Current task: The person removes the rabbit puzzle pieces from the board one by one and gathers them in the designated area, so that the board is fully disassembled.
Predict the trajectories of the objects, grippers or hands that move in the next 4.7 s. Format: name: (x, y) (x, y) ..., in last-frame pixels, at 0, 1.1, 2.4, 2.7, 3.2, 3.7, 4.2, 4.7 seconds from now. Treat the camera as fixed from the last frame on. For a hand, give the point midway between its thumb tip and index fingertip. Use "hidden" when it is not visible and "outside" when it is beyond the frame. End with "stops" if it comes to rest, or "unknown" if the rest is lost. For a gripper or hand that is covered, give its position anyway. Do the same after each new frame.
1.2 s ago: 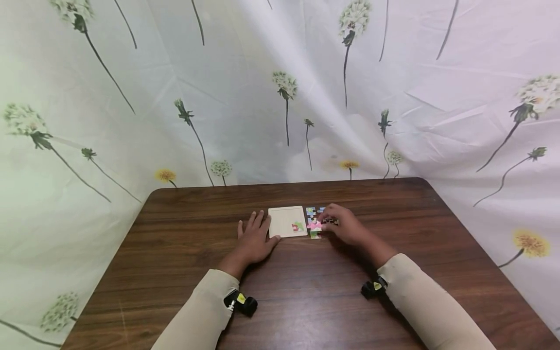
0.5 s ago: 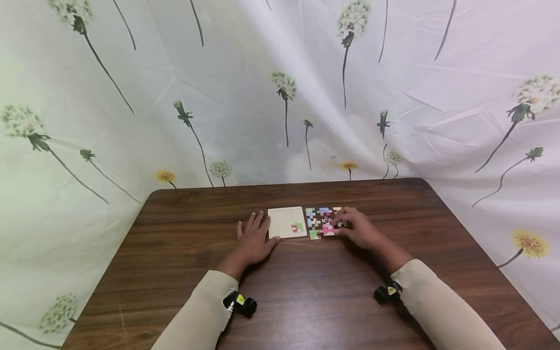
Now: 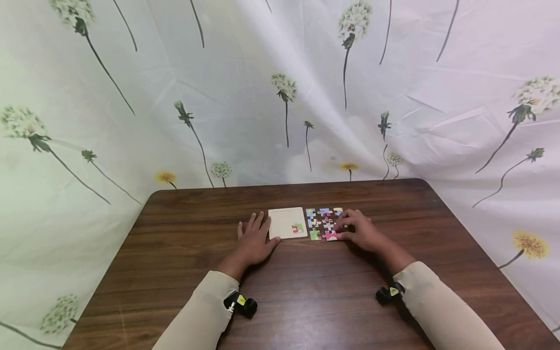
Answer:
right hand: (324, 234) (324, 236) (310, 230) (298, 228) (289, 227) stops

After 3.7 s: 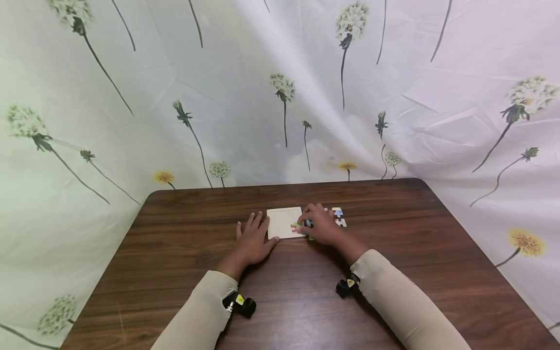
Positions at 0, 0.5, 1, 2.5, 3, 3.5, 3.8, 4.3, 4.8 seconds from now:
green and red corner jigsaw piece: (297, 227) (296, 228) (295, 227) (324, 221) (337, 223) (341, 226) (342, 229) (345, 234) (345, 236)
right hand: (286, 227) (286, 227) (285, 227) (314, 221) (327, 223) (333, 226) (334, 229) (336, 234) (336, 237)

